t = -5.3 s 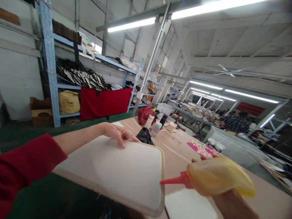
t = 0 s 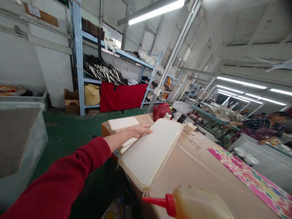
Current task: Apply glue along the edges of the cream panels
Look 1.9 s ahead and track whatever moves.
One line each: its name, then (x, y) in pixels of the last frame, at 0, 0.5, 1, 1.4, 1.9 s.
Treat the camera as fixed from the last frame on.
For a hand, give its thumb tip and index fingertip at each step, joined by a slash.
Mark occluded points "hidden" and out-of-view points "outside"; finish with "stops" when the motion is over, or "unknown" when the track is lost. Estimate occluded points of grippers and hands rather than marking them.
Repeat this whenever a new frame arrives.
yellow glue bottle with red nozzle: hidden (213, 167) (204, 182) (186, 183) (200, 181)
cream rounded rectangular panel: (152, 150) (155, 161) (155, 161) (157, 159) (154, 160)
left hand: (155, 133)/(156, 127) (164, 140)/(163, 133) (160, 143)/(163, 131) (161, 141)/(165, 130) (158, 142)/(160, 129)

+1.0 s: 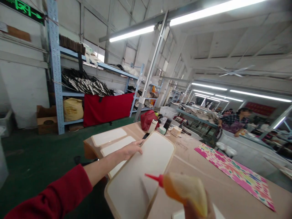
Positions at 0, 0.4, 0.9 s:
yellow glue bottle with red nozzle: (183, 190) (167, 195) (179, 190)
right hand: (194, 186)/(202, 177) (179, 191)/(184, 178) (188, 188)/(192, 177)

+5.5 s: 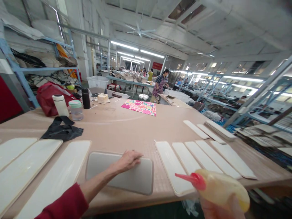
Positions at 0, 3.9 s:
cream rounded rectangular panel: (120, 173) outside
left hand: (139, 161)/(143, 158) (120, 172)/(124, 166)

